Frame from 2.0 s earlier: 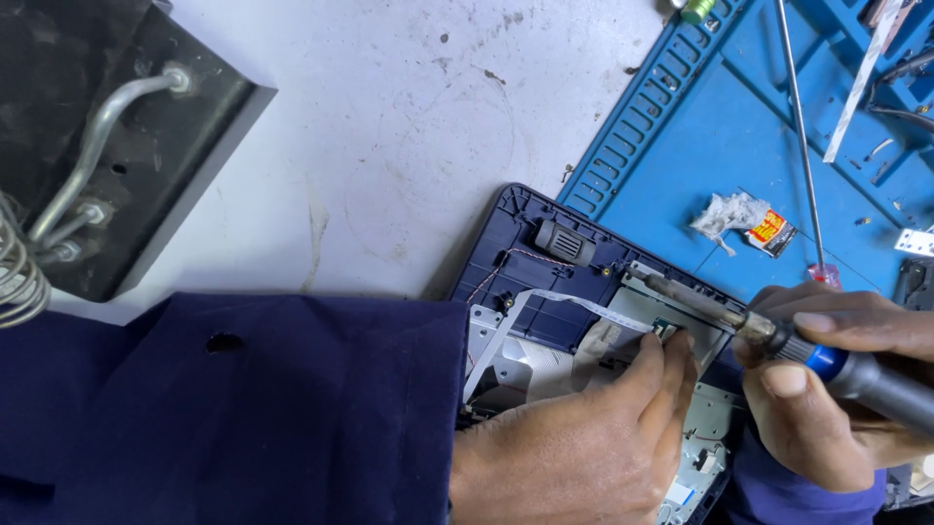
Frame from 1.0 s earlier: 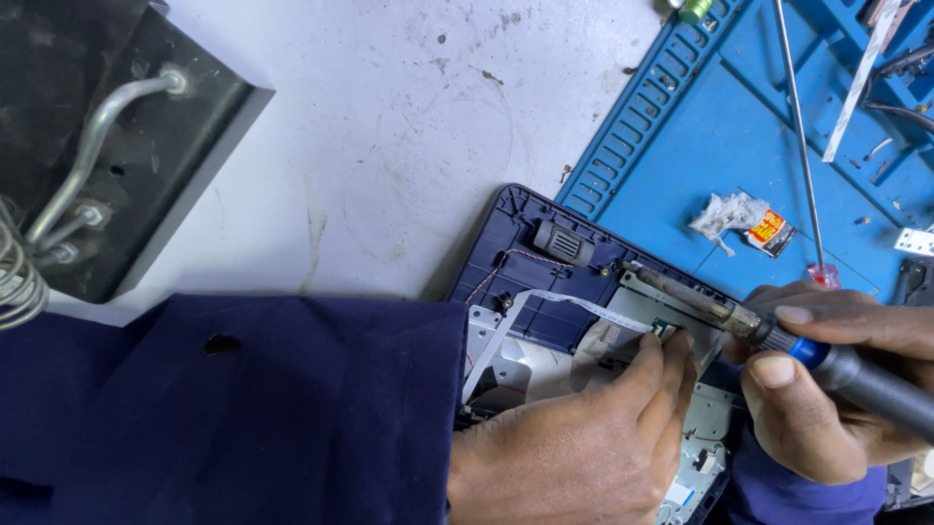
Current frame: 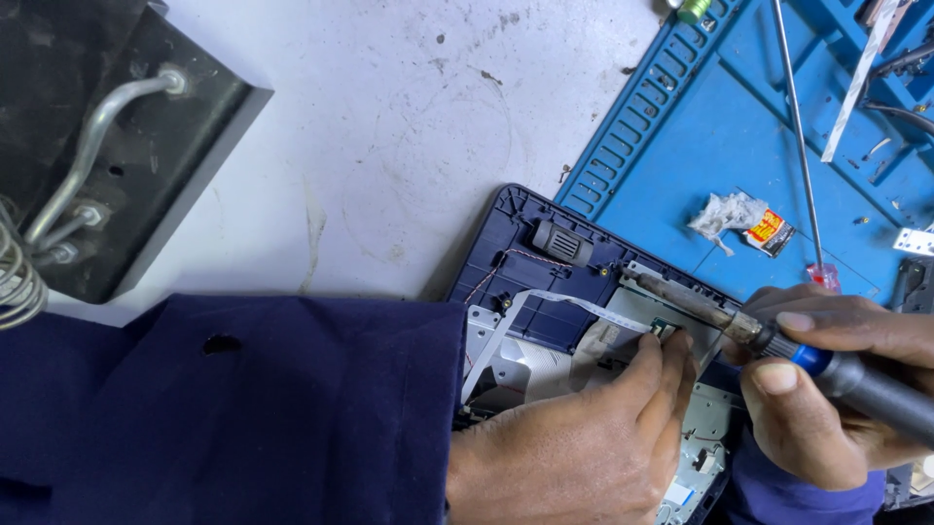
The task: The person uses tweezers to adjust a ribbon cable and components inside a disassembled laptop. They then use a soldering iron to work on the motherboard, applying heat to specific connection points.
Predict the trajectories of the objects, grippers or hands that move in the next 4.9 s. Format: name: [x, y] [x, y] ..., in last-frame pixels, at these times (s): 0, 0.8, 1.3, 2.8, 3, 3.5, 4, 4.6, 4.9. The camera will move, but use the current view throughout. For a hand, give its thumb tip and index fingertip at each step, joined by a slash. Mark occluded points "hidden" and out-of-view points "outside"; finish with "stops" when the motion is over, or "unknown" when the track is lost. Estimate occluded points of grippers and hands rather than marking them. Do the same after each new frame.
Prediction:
right hand: [768, 350]/[800, 327] [789, 321]/[803, 309] [776, 338]/[796, 310] [785, 328]/[805, 305] [780, 334]/[803, 311] [775, 331]/[801, 306] [779, 336]/[801, 310] [792, 343]/[819, 323] [789, 344]/[815, 320]

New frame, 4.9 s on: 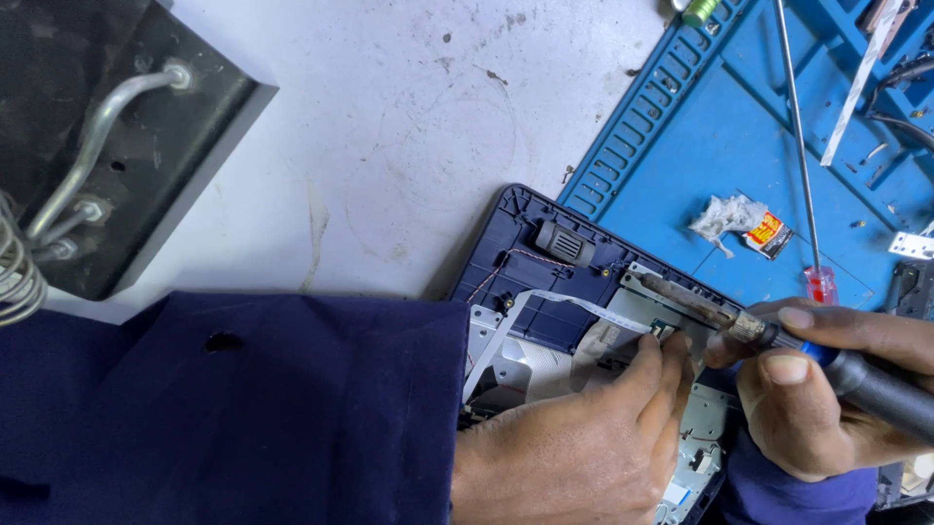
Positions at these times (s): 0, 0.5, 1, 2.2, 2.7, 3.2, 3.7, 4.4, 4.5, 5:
soldering iron with black and blue handle: [787, 341] [780, 342] [787, 343] [778, 341] [792, 343] [794, 342] [788, 347] [818, 350] [838, 347] outside
left hand: [669, 488]/[681, 386] [670, 490]/[677, 387] [670, 483]/[678, 381] [671, 494]/[679, 389] [666, 480]/[674, 390] [667, 475]/[680, 383] [668, 477]/[681, 386] [669, 479]/[680, 379] [664, 473]/[680, 383] [646, 474]/[693, 418]
right hand: [784, 344]/[810, 321] [778, 344]/[800, 322] [779, 348]/[810, 321] [772, 345]/[794, 321] [780, 349]/[813, 323] [786, 339]/[811, 319] [779, 352]/[814, 325] [815, 358]/[831, 337] [833, 357]/[856, 338] outside

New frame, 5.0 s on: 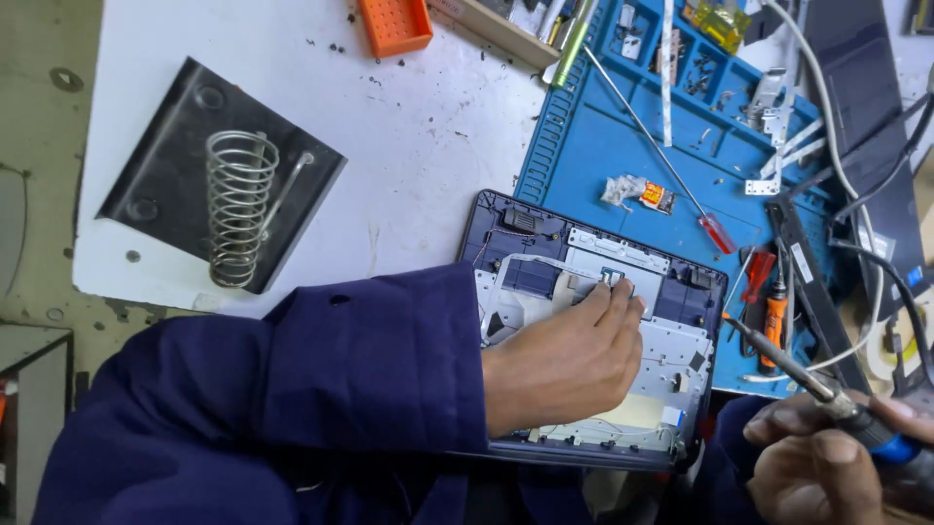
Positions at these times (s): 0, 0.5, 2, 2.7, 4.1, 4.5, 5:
soldering iron with black and blue handle: [855, 420] [837, 458] [601, 315] [588, 365] [590, 351] [598, 341] [593, 337]
left hand: [618, 371]/[638, 326] [602, 394]/[611, 300] [591, 319]/[580, 283] [594, 305]/[589, 277] [587, 297]/[585, 275] stops
right hand: [840, 434]/[879, 402] [815, 444]/[862, 447] [584, 317]/[607, 299] [582, 366]/[569, 360] [584, 354]/[588, 338] [589, 343]/[597, 325] [585, 343]/[594, 318]

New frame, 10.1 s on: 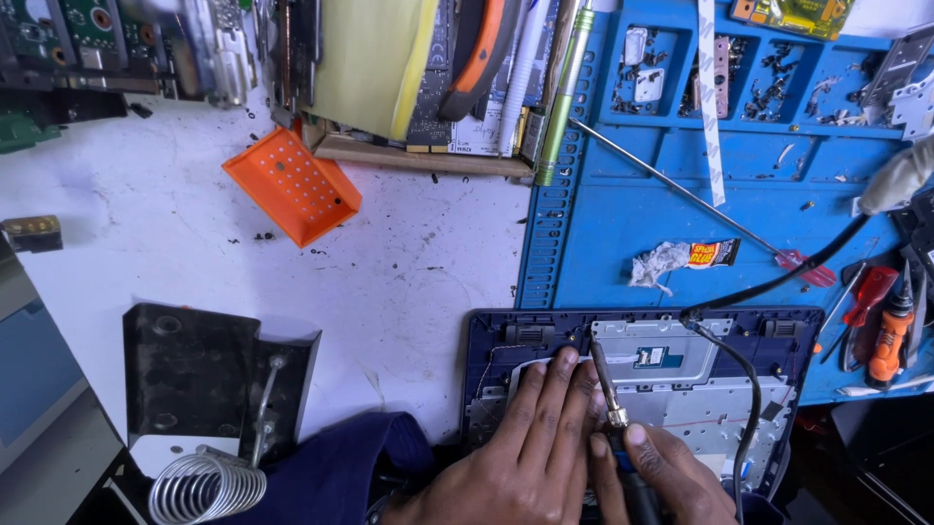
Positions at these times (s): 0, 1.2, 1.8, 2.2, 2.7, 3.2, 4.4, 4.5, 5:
right hand: [609, 438]/[620, 418] [608, 445]/[628, 417] [619, 441]/[617, 420] [614, 442]/[622, 417] [622, 440]/[624, 422] stops

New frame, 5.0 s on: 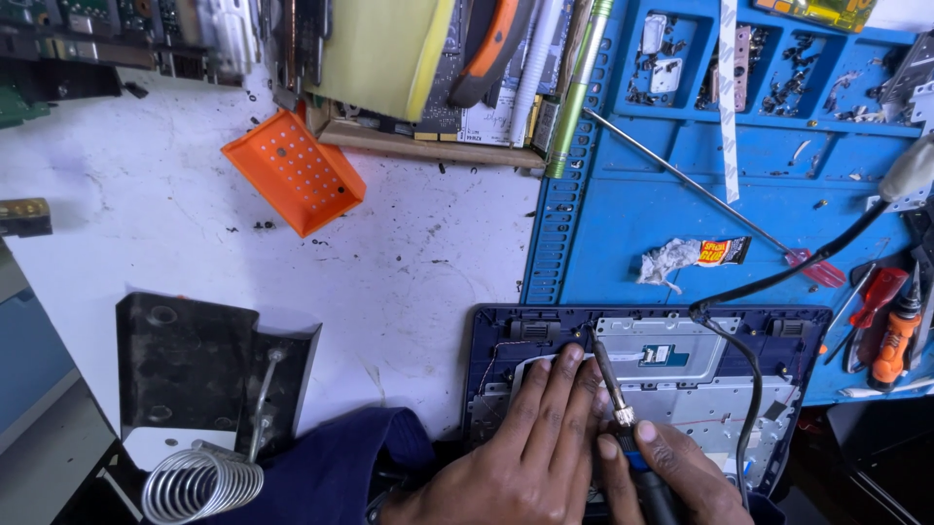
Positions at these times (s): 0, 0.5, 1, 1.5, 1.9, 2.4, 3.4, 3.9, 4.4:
right hand: [627, 439]/[620, 430] [624, 440]/[619, 420] [631, 443]/[631, 418] [625, 441]/[621, 424] [626, 443]/[635, 420] [625, 444]/[628, 418] [626, 441]/[638, 417] [625, 444]/[645, 417] [623, 436]/[620, 421]

